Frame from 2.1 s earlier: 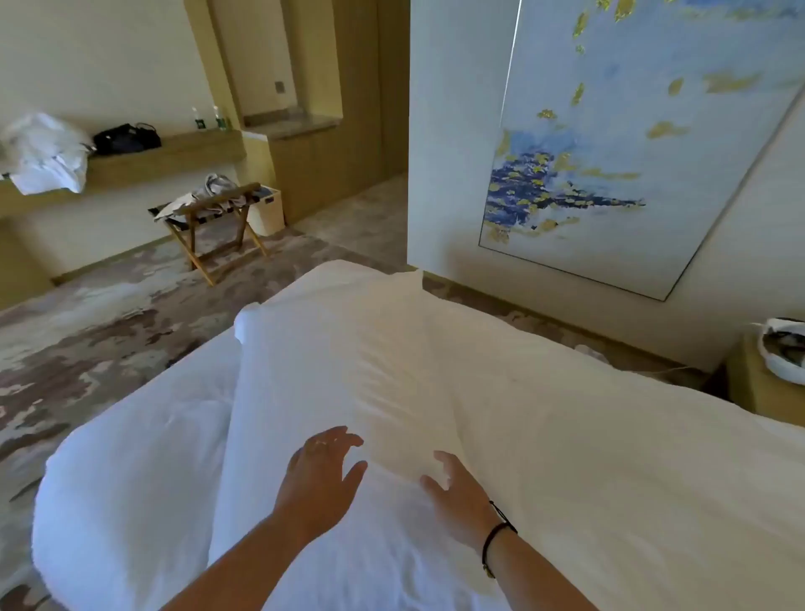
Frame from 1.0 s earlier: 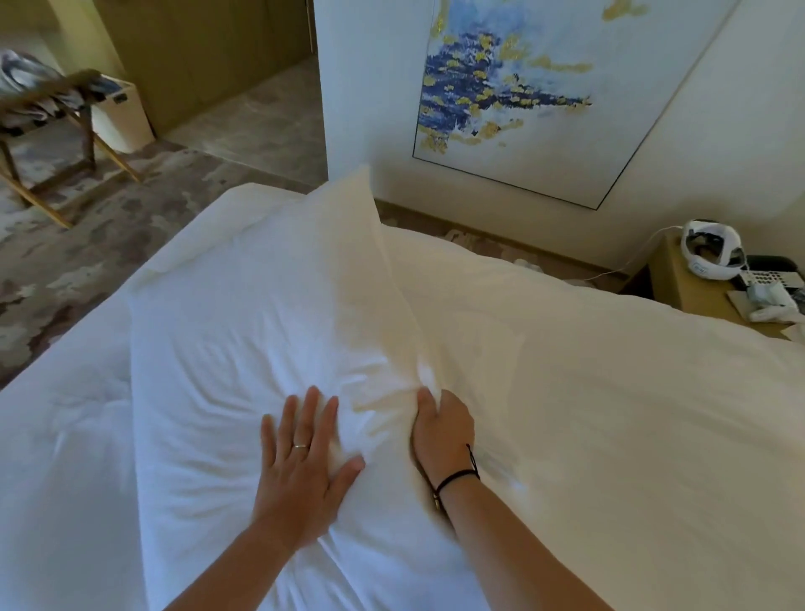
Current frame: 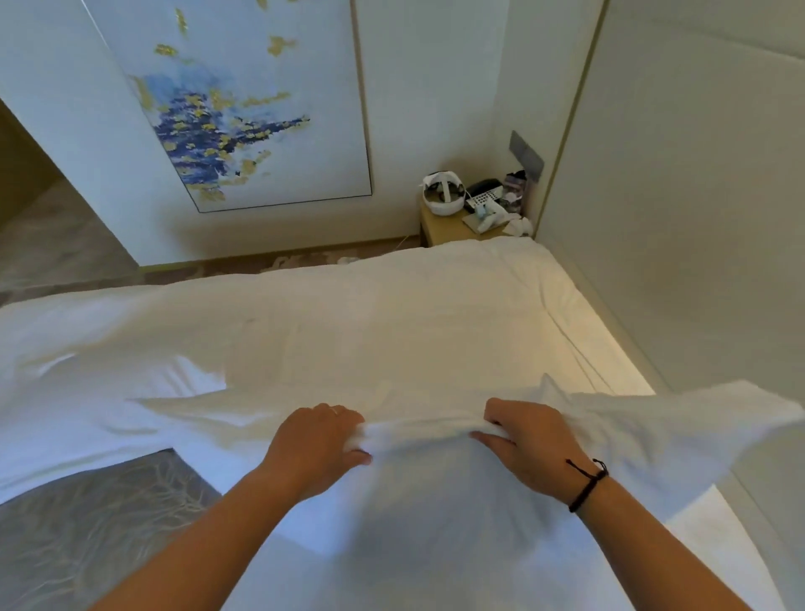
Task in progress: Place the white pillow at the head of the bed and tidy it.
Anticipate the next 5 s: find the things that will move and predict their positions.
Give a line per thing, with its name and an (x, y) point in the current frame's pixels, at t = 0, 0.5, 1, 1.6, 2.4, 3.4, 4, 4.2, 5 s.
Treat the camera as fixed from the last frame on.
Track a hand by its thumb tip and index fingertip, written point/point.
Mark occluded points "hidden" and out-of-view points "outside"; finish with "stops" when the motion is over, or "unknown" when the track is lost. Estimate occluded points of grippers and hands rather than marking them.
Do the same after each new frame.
large white pillow: (440, 491) (434, 470) (447, 479) (595, 373) (639, 376) stops
white pillow: (107, 391) (107, 391) (107, 391) (107, 391) (107, 391) (107, 391) (60, 446) (56, 438) (89, 413)
left hand: (376, 452)/(366, 416) (383, 435)/(378, 430) (407, 420)/(405, 422) (685, 206)/(686, 172) (604, 410)/(588, 393) (170, 509)/(158, 500) (154, 497)/(130, 488) (150, 492)/(125, 481) (274, 457)/(260, 411)
right hand: (472, 430)/(501, 435) (487, 456)/(494, 433) (507, 429)/(524, 453) (789, 255)/(786, 282) (643, 376)/(650, 357) (260, 481)/(251, 463) (231, 416)/(207, 402) (233, 406)/(213, 407) (316, 444)/(329, 431)

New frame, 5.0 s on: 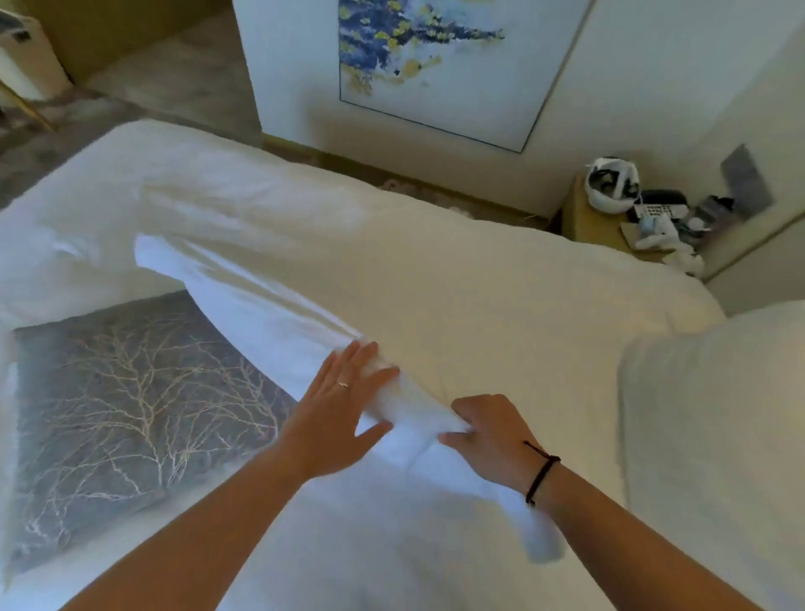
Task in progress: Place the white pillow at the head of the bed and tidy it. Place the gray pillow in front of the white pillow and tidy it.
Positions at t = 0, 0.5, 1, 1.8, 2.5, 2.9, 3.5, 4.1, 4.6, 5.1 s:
white pillow: (352, 372) (484, 515) (486, 489) (583, 458) (621, 448) (638, 447) (631, 453) (654, 445) stops
gray cushion with branch pattern: (138, 416) (138, 416) (138, 416) (138, 416) (138, 416) (138, 416) (138, 416) (138, 416) (138, 416) (151, 397)
left hand: (391, 425)/(394, 366) (523, 568)/(577, 487) (520, 532)/(566, 437) (719, 398)/(711, 401) (727, 551)/(678, 482) outside/(697, 521) outside/(699, 542) (402, 525)/(387, 502) (172, 520)/(154, 486) (172, 486)/(142, 438)
right hand: (443, 435)/(476, 436) outside (612, 580)/(626, 537) outside outside outside outside (474, 573)/(474, 558) (282, 440)/(294, 437) (244, 398)/(268, 410)

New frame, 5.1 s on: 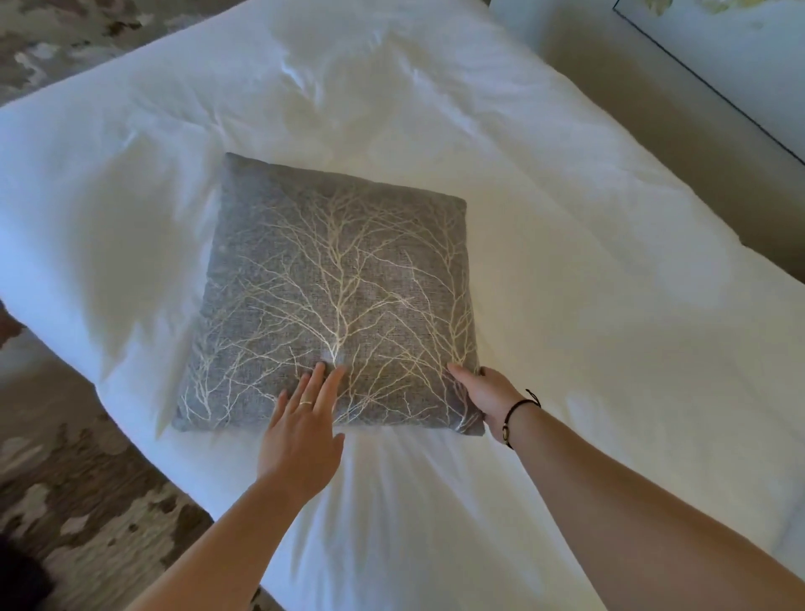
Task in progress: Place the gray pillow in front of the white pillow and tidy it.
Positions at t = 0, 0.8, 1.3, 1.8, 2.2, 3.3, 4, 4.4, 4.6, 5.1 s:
gray cushion with branch pattern: (337, 302) outside outside hidden hidden hidden hidden hidden hidden hidden
left hand: (341, 426)/(334, 359) (633, 606)/(575, 418) outside outside outside outside outside unknown
right hand: (444, 362)/(452, 382) (793, 537)/outside outside outside outside outside outside outside outside outside

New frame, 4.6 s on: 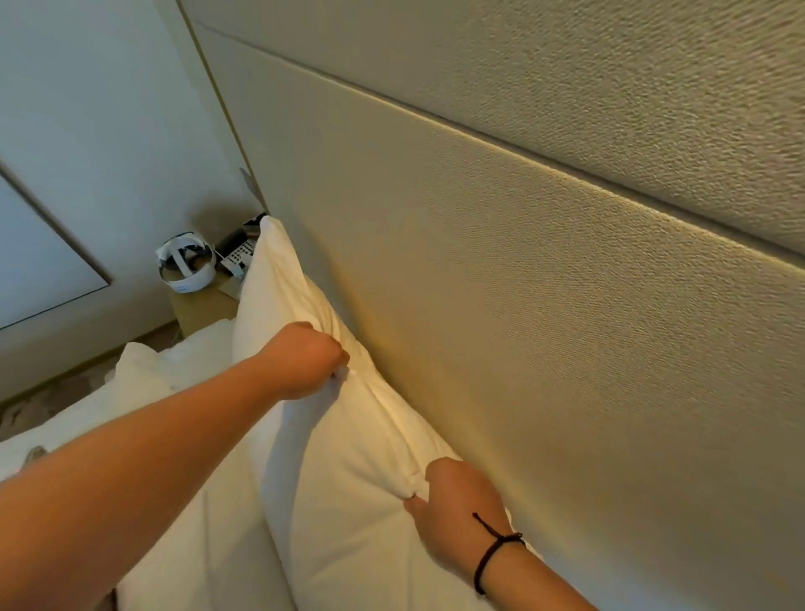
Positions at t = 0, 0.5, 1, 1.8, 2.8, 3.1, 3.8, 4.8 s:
large white pillow: (352, 472) (363, 461) (403, 525) (417, 535) (351, 414) (355, 422) (406, 495) (406, 495)
white pillow: (195, 529) (195, 529) (195, 529) (195, 529) (195, 529) (195, 529) (249, 571) outside
left hand: (322, 370)/(333, 381) (335, 355)/(343, 354) (419, 423)/(415, 427) (414, 362)/(417, 366) (329, 262)/(331, 265) (341, 296)/(332, 274) (182, 551)/(233, 511) (227, 521)/(247, 508)
right hand: (407, 488)/(426, 505) (415, 473)/(436, 482) outside/(578, 589) outside (437, 398)/(410, 397) (453, 438)/(428, 424) outside outside

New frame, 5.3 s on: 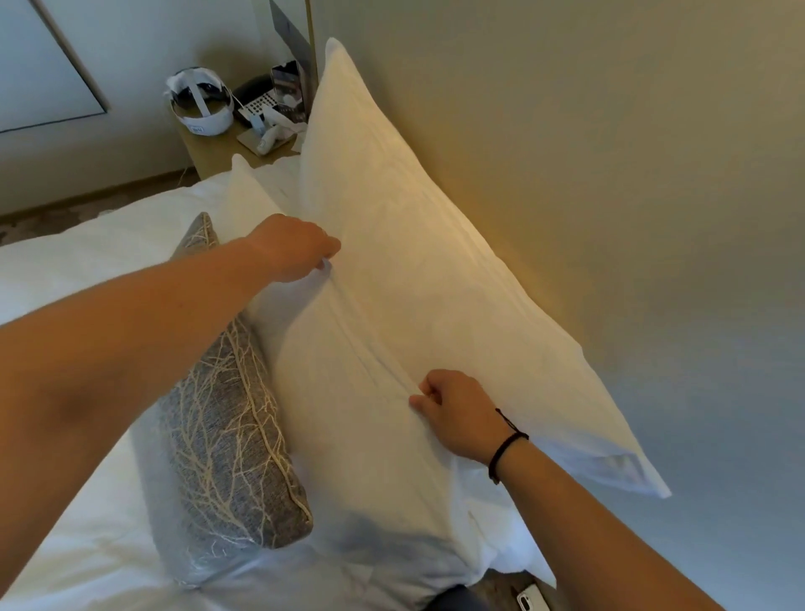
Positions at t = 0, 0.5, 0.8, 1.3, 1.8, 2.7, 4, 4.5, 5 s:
white pillow: (352, 391) (337, 388) (322, 380) (308, 357) (297, 342) (299, 341) (259, 336) stops
gray cushion with branch pattern: (220, 422) (220, 422) (220, 422) (220, 422) (220, 422) (220, 422) (229, 395) (291, 389) (335, 339)
left hand: (319, 255)/(316, 258) (319, 268)/(309, 266) (313, 257)/(314, 257) (310, 213)/(304, 220) (262, 263)/(293, 253) (282, 250)/(288, 253) (158, 396)/(135, 383) (146, 437)/(139, 434) (228, 380)/(225, 376)
right hand: (412, 392)/(432, 405) (416, 407)/(408, 420) (356, 347)/(362, 337) (354, 315)/(345, 310) (308, 388)/(335, 381) (313, 328)/(327, 339) (135, 468)/(126, 431) (136, 439)/(135, 406) (214, 378)/(229, 345)

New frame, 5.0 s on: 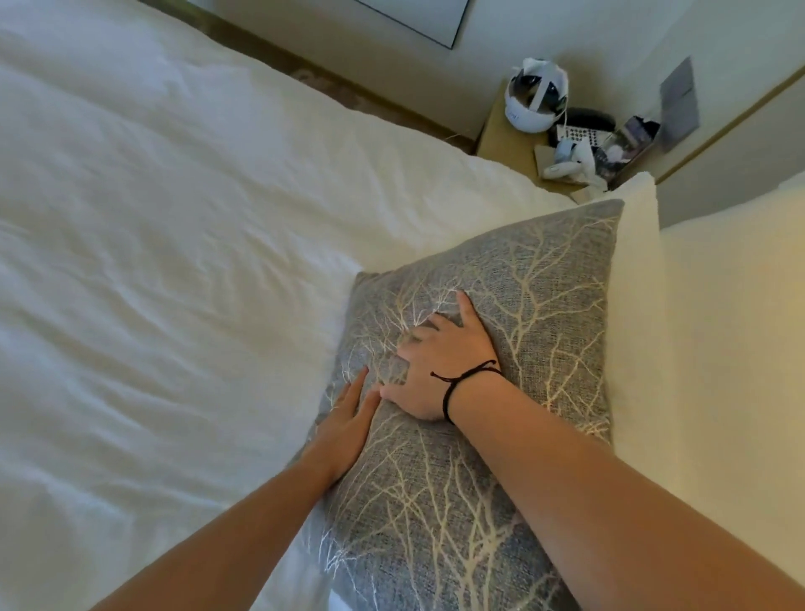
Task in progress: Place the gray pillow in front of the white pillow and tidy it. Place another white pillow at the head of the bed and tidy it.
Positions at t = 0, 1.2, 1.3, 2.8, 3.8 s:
white pillow: (642, 353) (531, 573) (535, 587) hidden hidden
gray cushion with branch pattern: (472, 409) (444, 425) (445, 429) hidden hidden
left hand: (376, 382)/(368, 360) outside/(492, 484) outside/(496, 483) unknown
right hand: (373, 377)/(405, 344) outside outside unknown

